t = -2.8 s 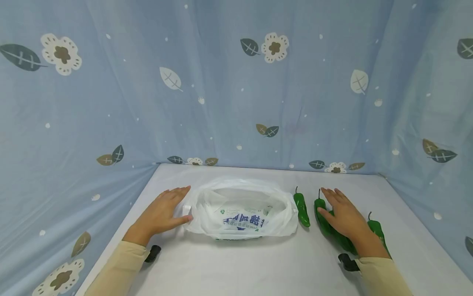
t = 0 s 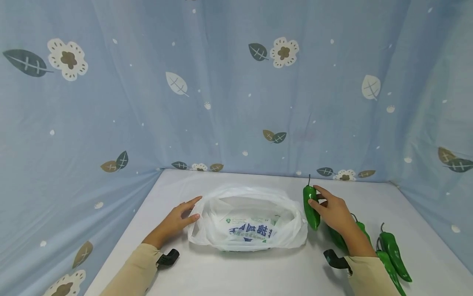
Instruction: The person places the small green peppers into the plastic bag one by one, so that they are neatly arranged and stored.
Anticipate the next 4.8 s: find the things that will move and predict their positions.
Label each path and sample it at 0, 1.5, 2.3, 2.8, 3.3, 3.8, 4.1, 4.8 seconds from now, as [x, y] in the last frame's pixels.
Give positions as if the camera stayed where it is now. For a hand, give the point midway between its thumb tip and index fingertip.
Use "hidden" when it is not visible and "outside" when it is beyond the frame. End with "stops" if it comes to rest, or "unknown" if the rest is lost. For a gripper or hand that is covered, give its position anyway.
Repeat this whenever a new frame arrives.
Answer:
green pepper: [311, 206] [261, 222] [242, 219] [229, 217] [220, 215] [217, 214] stops
right hand: [310, 194] [256, 212] [238, 211] [226, 208] [219, 206] stops

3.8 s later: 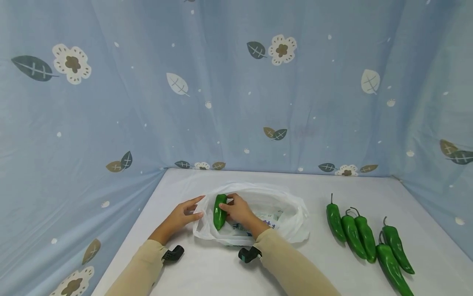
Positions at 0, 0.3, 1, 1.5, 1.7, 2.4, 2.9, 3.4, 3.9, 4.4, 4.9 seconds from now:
right hand: [220, 203] [219, 202] [221, 203] [231, 204] [237, 206] [263, 205] [283, 203] [307, 206] [328, 208] [336, 210] [339, 212]

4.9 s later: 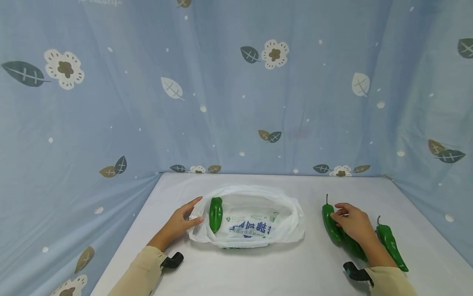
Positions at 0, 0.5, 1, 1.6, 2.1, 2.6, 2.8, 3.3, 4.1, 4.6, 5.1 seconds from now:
green pepper: [330, 223] [327, 222] [323, 221] [319, 215] [305, 208] [292, 208] [286, 209] [271, 211] [248, 224] [241, 227] [235, 220]
right hand: [334, 212] [330, 213] [326, 213] [321, 207] [306, 199] [292, 197] [286, 198] [270, 200] [245, 215] [237, 218] [232, 211]

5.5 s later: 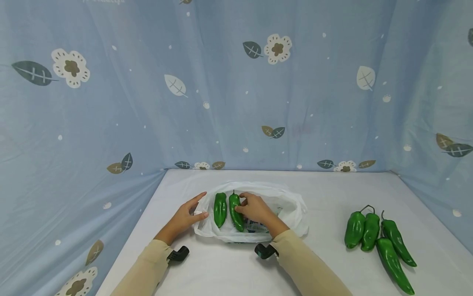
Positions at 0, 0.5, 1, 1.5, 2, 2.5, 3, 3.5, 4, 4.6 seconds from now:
right hand: [235, 203] [232, 202] [230, 202] [231, 203] [231, 204] [242, 203] [254, 200] [277, 198] [290, 199] [302, 202]

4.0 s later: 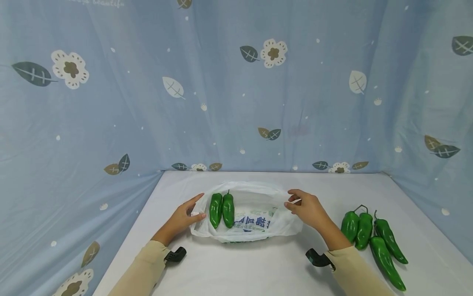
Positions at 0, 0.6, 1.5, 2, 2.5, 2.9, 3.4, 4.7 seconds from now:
green pepper: [349, 227] [349, 227] [349, 227] [349, 227] [349, 229] [344, 231] [338, 229] [332, 226]
right hand: [286, 199] [298, 202] [329, 211] [348, 216] [355, 216] [349, 219] [337, 218] [332, 216]

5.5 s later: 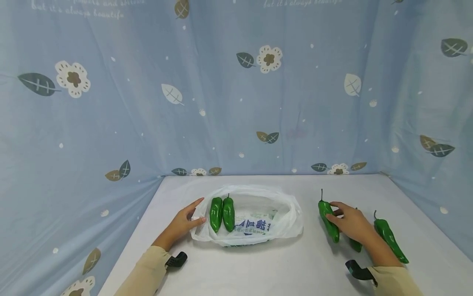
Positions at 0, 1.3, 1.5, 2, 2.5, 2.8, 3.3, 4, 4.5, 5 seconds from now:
green pepper: [328, 220] [300, 210] [293, 208] [283, 209] [273, 216] [266, 219] [256, 225] [248, 215] [244, 211] [242, 213]
right hand: [329, 212] [299, 200] [292, 199] [281, 200] [269, 207] [262, 211] [250, 218] [245, 208] [245, 206] [242, 208]

